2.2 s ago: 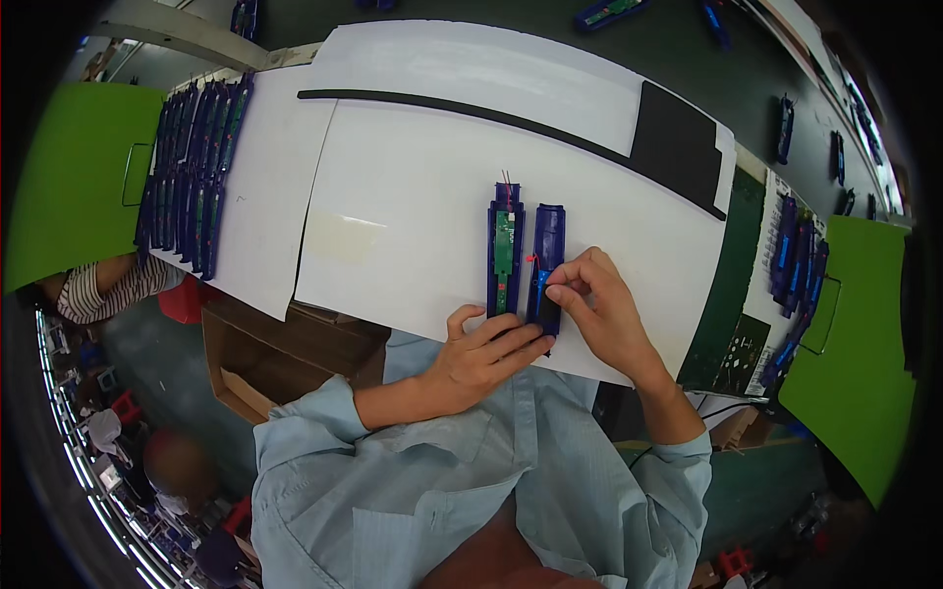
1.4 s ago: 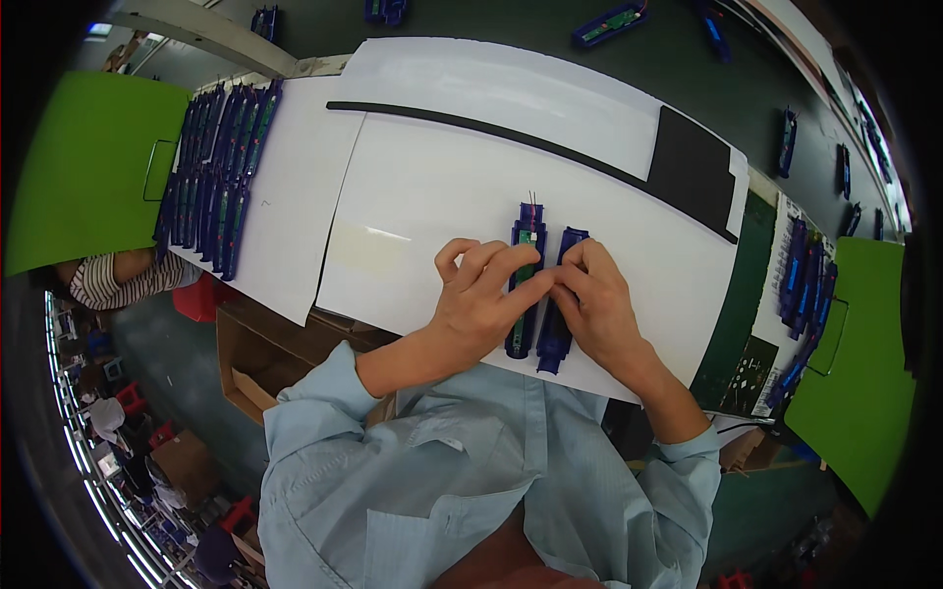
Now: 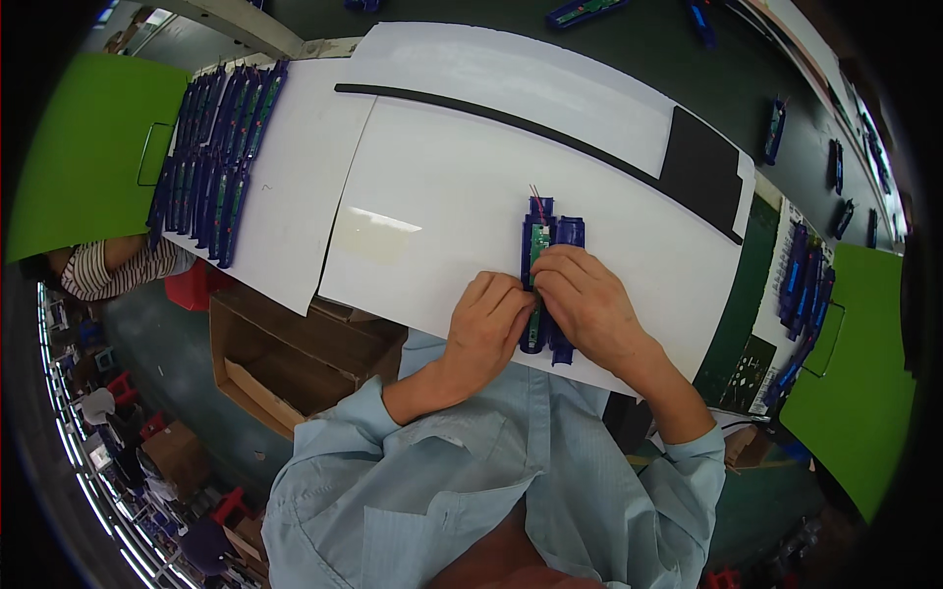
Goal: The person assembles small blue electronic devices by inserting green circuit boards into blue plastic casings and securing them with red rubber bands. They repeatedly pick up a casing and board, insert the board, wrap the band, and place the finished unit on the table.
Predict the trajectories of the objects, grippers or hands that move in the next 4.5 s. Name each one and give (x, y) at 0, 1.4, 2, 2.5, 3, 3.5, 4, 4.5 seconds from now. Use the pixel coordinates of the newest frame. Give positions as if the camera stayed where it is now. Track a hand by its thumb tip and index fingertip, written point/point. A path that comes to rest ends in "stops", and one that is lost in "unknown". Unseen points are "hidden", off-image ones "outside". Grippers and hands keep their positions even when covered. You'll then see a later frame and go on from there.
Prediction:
blue casing with green circuit board: (536, 272) (544, 276) (544, 276) (567, 219) outside stops
blue casing with battery: (566, 287) (552, 296) (559, 293) (611, 259) outside stops
blue casing with green circuit board: (586, 10) (586, 10) (586, 10) (586, 10) outside (524, 123) (513, 279) (513, 279)
blue casing with battery: (700, 21) (700, 21) (700, 21) (700, 21) outside (613, 128) (549, 276) (549, 276)
left hand: (528, 309)/(531, 299) (533, 364)/(539, 336) (533, 364)/(541, 334) (544, 327)/(553, 303) (510, 0)/outside (508, 182)/(491, 155) (678, 229)/(700, 212) (696, 216)/(720, 198)
right hand: (545, 296)/(542, 279) (554, 301)/(554, 295) (555, 313)/(546, 295) (598, 291)/(607, 223) (630, 2)/outside (597, 214)/(616, 187) (736, 184)/(742, 170) (739, 188)/(745, 184)

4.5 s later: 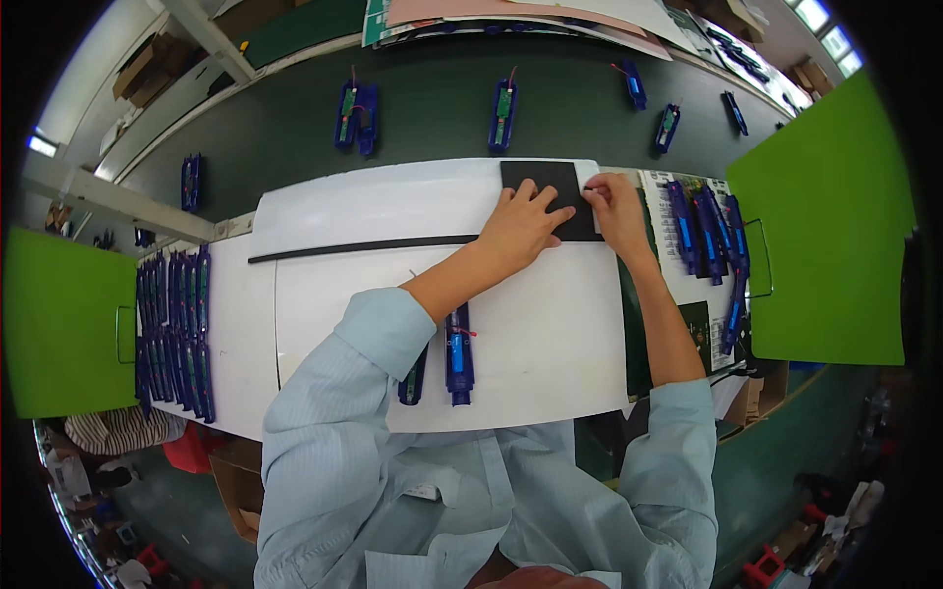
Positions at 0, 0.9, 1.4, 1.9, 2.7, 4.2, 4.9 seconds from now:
blue casing with green circuit board: (414, 373) (426, 334) (425, 333) (420, 335) (402, 315) (413, 340) (412, 341)
blue casing with battery: (458, 350) (464, 333) (460, 334) (461, 350) (460, 360) (429, 361) (428, 357)
small black foam pad: (585, 199) (462, 364) (460, 366) (467, 368) hidden hidden hidden
left hand: (554, 241)/(569, 213) (459, 411)/(469, 392) (458, 410)/(469, 393) (463, 418)/(475, 402) (438, 348)/(430, 344) (455, 423)/(434, 386) (452, 422)/(434, 388)
right hand: (586, 193)/(590, 185) (460, 350)/(463, 340) (458, 343)/(461, 324) (445, 338)/(439, 313) (457, 344)/(452, 336) (431, 357)/(435, 352) (453, 379)/(445, 333)

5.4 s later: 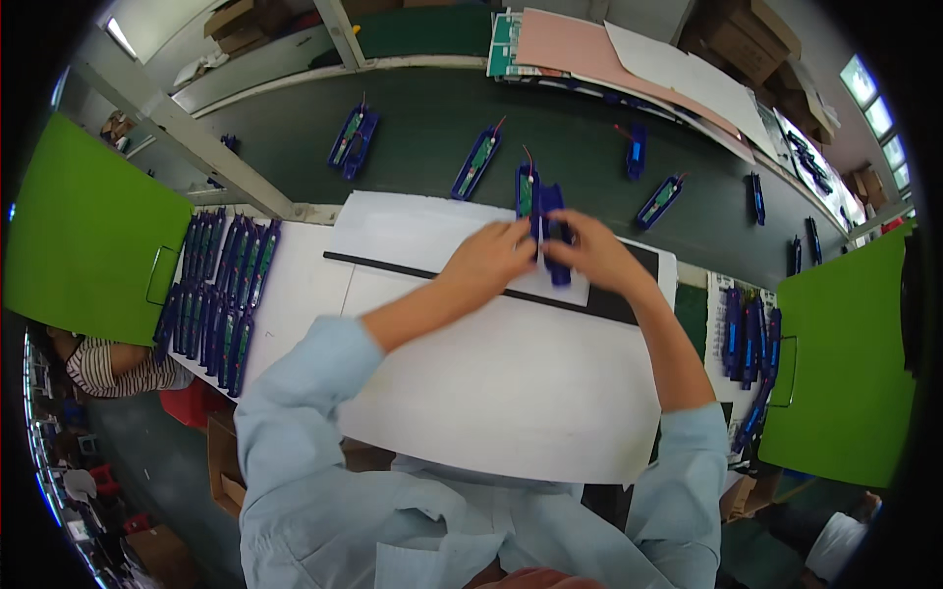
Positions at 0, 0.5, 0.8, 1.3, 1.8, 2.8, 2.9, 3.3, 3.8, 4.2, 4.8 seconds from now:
blue casing with green circuit board: (528, 203) (359, 148) stops
blue casing with battery: (556, 234) (377, 155) stops
blue casing with green circuit board: (476, 163) (469, 151) (482, 295) (481, 416) (481, 416) (492, 385) (492, 385) (492, 385) (485, 392) stops
blue casing with battery: (635, 152) (625, 148) (566, 289) (515, 417) (515, 417) (518, 398) (518, 398) (517, 397) (508, 405) (512, 404) (506, 410)
small black foam pad: hidden hidden hidden hidden (648, 307) (517, 425) (516, 424) (514, 421) hidden hidden hidden
left hand: (523, 273)/(527, 248) (470, 180)/(464, 158) (485, 335)/(477, 296) (575, 367)/(591, 343) (624, 326)/(641, 300) (502, 466)/(512, 447) (503, 466)/(513, 446) (503, 466)/(512, 447) (477, 407)/(474, 392) (485, 414)/(484, 404) (476, 418)/(479, 410)
right hand: (540, 251)/(546, 221) (616, 173)/(618, 158) (561, 356)/(562, 337) (646, 305)/(654, 288) (644, 307)/(651, 295) (522, 412)/(526, 405) (521, 412)/(525, 405) (515, 406)/(522, 388) (493, 401)/(493, 392) (497, 405)/(498, 397) (489, 409)/(488, 403)

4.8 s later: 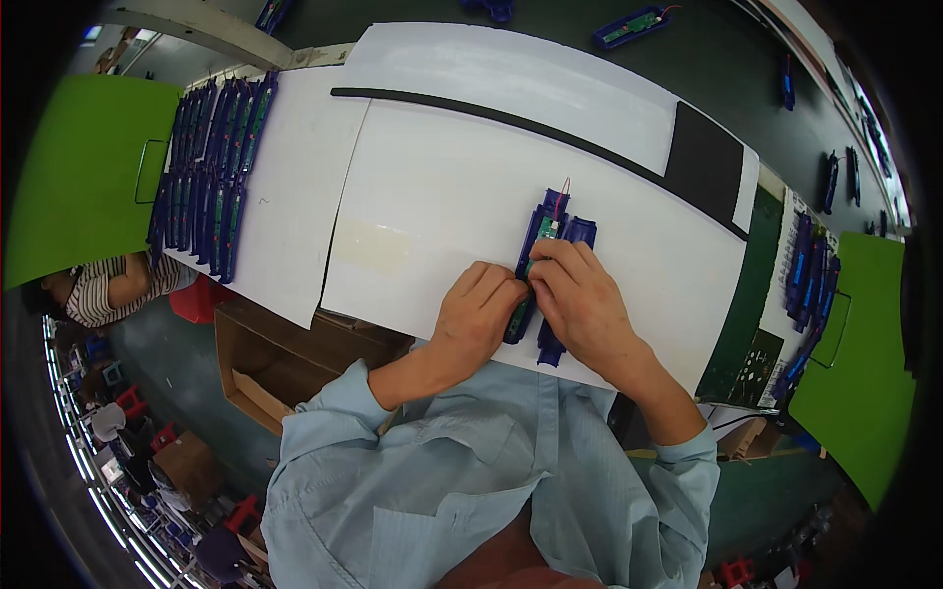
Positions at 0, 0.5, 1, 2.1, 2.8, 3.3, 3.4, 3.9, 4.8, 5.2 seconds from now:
blue casing with green circuit board: (535, 262) (541, 260) (540, 260) (640, 1) (608, 2) stops
blue casing with battery: (564, 292) (569, 299) (565, 297) (661, 25) (636, 16) stops
blue casing with green circuit board: (629, 27) (629, 27) (629, 27) (629, 27) (569, 131) (546, 298) (546, 298) (546, 298) (554, 261) (555, 260)
blue casing with battery: (787, 81) (787, 81) (787, 81) (787, 81) (714, 181) (577, 301) (577, 301) (577, 301) (582, 287) (582, 285)
small black foam pad: hidden hidden hidden hidden hidden hidden hidden (731, 158) (571, 320) (567, 320)
left hand: (519, 297)/(525, 286) (531, 355)/(530, 313) (531, 360)/(530, 313) (636, 57)/(627, 32) (550, 190)/(537, 147) (664, 241)/(678, 214) (703, 224)/(725, 194) (704, 228)/(724, 193) (539, 374)/(552, 348) (539, 373)/(552, 348)
right hand: (538, 286)/(538, 279) (547, 284)/(551, 283) (541, 286)/(546, 285) (673, 48)/(689, 27) (662, 253)/(690, 235) (740, 178)/(743, 164) (746, 150)/(748, 140) (736, 149)/(738, 146) (582, 307)/(584, 303) (574, 306)/(582, 298)

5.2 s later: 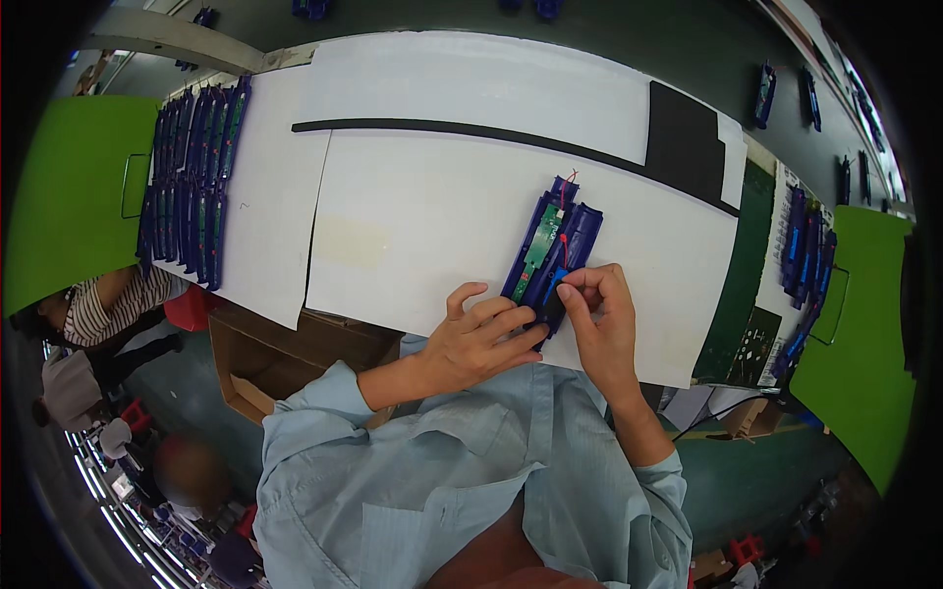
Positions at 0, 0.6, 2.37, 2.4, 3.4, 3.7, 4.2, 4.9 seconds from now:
blue casing with green circuit board: (539, 244) (544, 238) (542, 253) (542, 253) (538, 247) (541, 243) (585, 62) outside
blue casing with battery: (567, 269) (563, 278) (559, 285) (559, 286) (553, 279) (560, 274) (627, 91) outside
blue casing with green circuit board: (763, 94) (763, 94) (763, 94) (763, 94) (763, 94) (763, 94) (763, 94) (667, 21)
blue casing with battery: (812, 97) (812, 97) (812, 97) (812, 97) (812, 97) (812, 97) (812, 97) (750, 48)
left hand: (530, 361)/(540, 335) (534, 310)/(542, 284) (520, 350)/(521, 309) (521, 350)/(521, 310) (520, 350)/(519, 310) (520, 347)/(517, 313) (555, 156)/(543, 136) (656, 76)/(666, 63)
right hand: (560, 291)/(568, 282) (557, 257)/(564, 246) (550, 277)/(553, 272) (550, 276)/(553, 273) (537, 282)/(537, 273) (550, 302)/(574, 246) (591, 136)/(585, 79) (744, 74)/(755, 60)

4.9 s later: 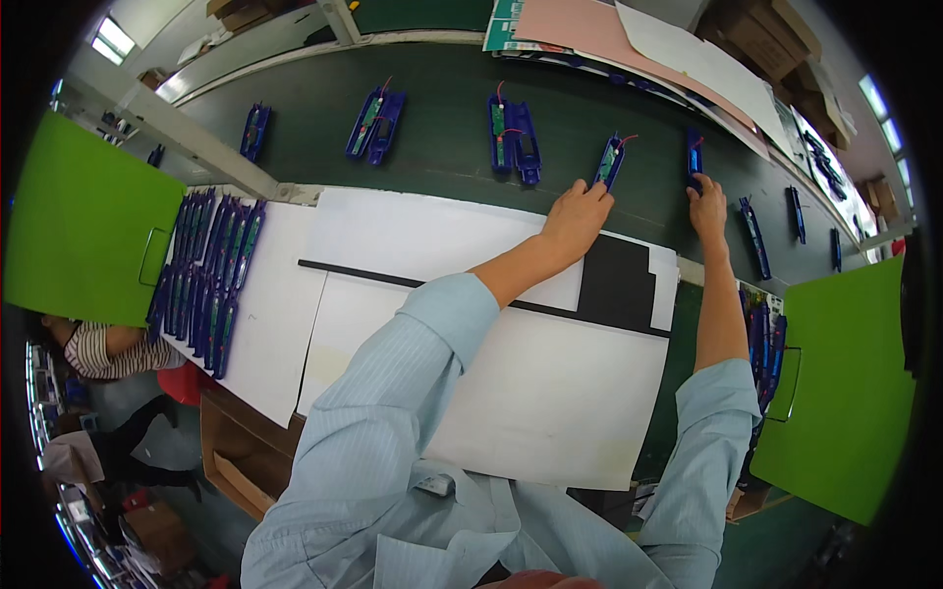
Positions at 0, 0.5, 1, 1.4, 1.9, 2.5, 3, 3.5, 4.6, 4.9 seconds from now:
blue casing with green circuit board: (607, 165) (515, 365) (460, 413) (460, 413) (460, 413) (465, 385) (465, 383) (455, 423) (457, 394) (457, 394)
blue casing with battery: (694, 162) (543, 370) (500, 406) (500, 406) (500, 406) (504, 389) (506, 390) (500, 398) (476, 409) (473, 412)
small black foam pad: hidden hidden hidden (654, 289) (553, 395) (506, 416) (505, 414) hidden hidden hidden
left hand: (598, 220)/(606, 206) (501, 443)/(498, 430) (618, 330)/(633, 310) (618, 330)/(636, 304) (522, 403)/(525, 394) (482, 455)/(503, 443) (482, 458)/(503, 445) (494, 381)/(496, 368) (455, 420)/(455, 411) (454, 425)/(455, 417)
right hand: (690, 189)/(700, 172) (528, 434)/(540, 412) (654, 277)/(657, 263) (653, 284)/(657, 276) (563, 389)/(565, 380) (507, 404)/(510, 395) (522, 365)/(535, 361) (499, 380)/(507, 376) (474, 410)/(470, 400) (479, 407)/(473, 400)

